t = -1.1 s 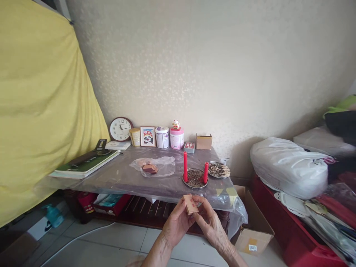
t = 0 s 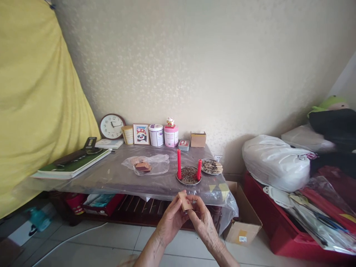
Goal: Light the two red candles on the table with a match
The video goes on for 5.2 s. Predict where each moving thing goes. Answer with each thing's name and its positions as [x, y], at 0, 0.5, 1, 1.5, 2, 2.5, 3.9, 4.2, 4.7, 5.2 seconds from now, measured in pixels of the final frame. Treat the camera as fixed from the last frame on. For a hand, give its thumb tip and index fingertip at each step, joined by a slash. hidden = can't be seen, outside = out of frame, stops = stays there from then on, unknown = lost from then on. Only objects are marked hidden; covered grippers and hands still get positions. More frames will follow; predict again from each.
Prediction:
small brown matchbox: [185, 202] [183, 201] [186, 210] [188, 213] [189, 215] [187, 214] [186, 218] [186, 220] [187, 220] [187, 216]
left hand: [181, 200]/[186, 192] [177, 199]/[185, 191] [182, 203]/[191, 200] [184, 205]/[193, 205] [186, 207]/[193, 203] [184, 206]/[191, 204] [184, 209]/[191, 211] [185, 211]/[192, 211] [186, 211]/[194, 209] [184, 207]/[192, 203]
right hand: [189, 210]/[187, 200] [188, 211]/[187, 198] [196, 200]/[195, 202] [196, 199]/[196, 203] [195, 202]/[195, 203] [198, 203]/[192, 204] [195, 209]/[190, 210] [196, 211]/[192, 214] [198, 209]/[196, 214] [196, 203]/[195, 202]

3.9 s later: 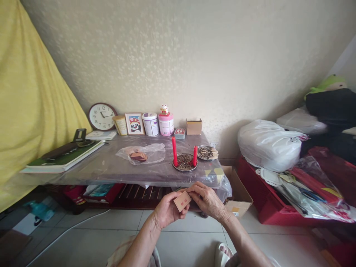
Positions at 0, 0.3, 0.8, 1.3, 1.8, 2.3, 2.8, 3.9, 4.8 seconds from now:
small brown matchbox: [182, 201] [183, 202] [184, 202] [184, 199] [184, 199] [185, 199] [186, 198] [184, 196] [181, 192]
left hand: [181, 193]/[188, 194] [182, 195]/[189, 194] [183, 195]/[190, 192] [180, 191]/[189, 187] [181, 192]/[189, 186] [181, 192]/[187, 185] [181, 193]/[187, 184] [179, 192]/[184, 182] [177, 189]/[182, 179]
right hand: [191, 192]/[187, 194] [192, 194]/[189, 197] [194, 192]/[192, 196] [192, 187]/[191, 186] [199, 180]/[201, 184] [197, 182]/[199, 185] [204, 178]/[205, 181] [196, 185]/[195, 183] [184, 206]/[185, 181]

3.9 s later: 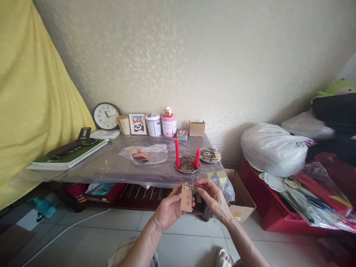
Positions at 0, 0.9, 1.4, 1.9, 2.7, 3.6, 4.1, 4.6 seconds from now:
small brown matchbox: [186, 199] [184, 195] [183, 195] [184, 195] [184, 196] [184, 197] [189, 188] [188, 191]
right hand: [199, 188]/[197, 185] [187, 209]/[188, 183] [187, 208]/[188, 184] [187, 208]/[188, 184] [187, 207]/[188, 188] [187, 207]/[187, 188] [193, 196]/[194, 181] [193, 197]/[193, 183]

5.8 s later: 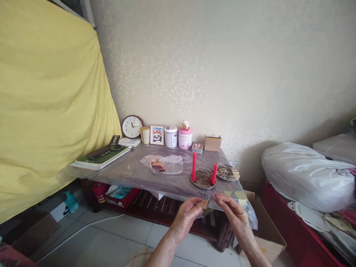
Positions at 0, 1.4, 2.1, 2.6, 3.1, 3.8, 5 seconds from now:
small brown matchbox: [203, 204] [200, 202] [202, 202] [203, 202] [202, 200] [203, 200] [209, 198]
left hand: [201, 208]/[203, 201] [198, 203]/[199, 200] [200, 204]/[202, 201] [201, 207]/[202, 202] [201, 202]/[202, 200] [202, 203]/[204, 199] [205, 199]/[207, 198]
right hand: [220, 202]/[217, 199] [213, 205]/[209, 202] [212, 205]/[209, 202] [214, 205]/[210, 202] [214, 203]/[210, 201] [214, 204]/[211, 201] [220, 203]/[218, 199]

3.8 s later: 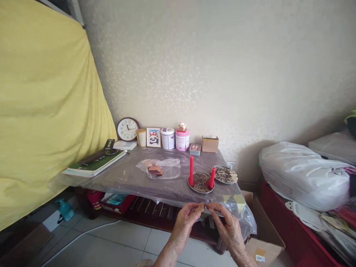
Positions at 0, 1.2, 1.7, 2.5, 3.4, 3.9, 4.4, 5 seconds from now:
small brown matchbox: [201, 208] [207, 206] [202, 208] [205, 207] [189, 210] [203, 218] [207, 222] [205, 217]
wooden match: [206, 208] [212, 205] [210, 207] [222, 201] [229, 198] [227, 196] [225, 196] [225, 177]
left hand: [200, 211]/[202, 207] [203, 207]/[205, 206] [198, 208]/[201, 207] [201, 209]/[204, 207] [186, 208]/[188, 208] [202, 214]/[203, 215] [204, 220]/[205, 221] [200, 213]/[202, 215]
right hand: [212, 212]/[209, 208] [219, 211]/[216, 206] [219, 213]/[214, 209] [229, 204]/[224, 201] [236, 201]/[232, 203] [235, 199]/[232, 201] [233, 198]/[232, 200] [232, 180]/[234, 181]

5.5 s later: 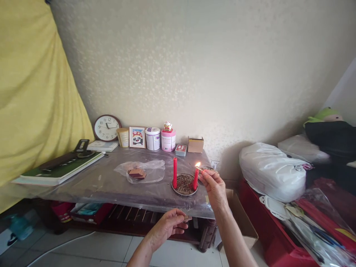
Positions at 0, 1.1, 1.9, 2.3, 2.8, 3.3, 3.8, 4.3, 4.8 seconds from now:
wooden match: [199, 168] [179, 159] [179, 157] [179, 158] [180, 157] [201, 160] [204, 168] [202, 169] [201, 169]
right hand: [204, 174]/[206, 172] [183, 161]/[183, 162] [183, 160]/[183, 161] [183, 161]/[183, 162] [185, 160]/[184, 160] [206, 163]/[206, 164] [209, 171]/[208, 172] [207, 172]/[205, 173] [206, 171]/[205, 172]

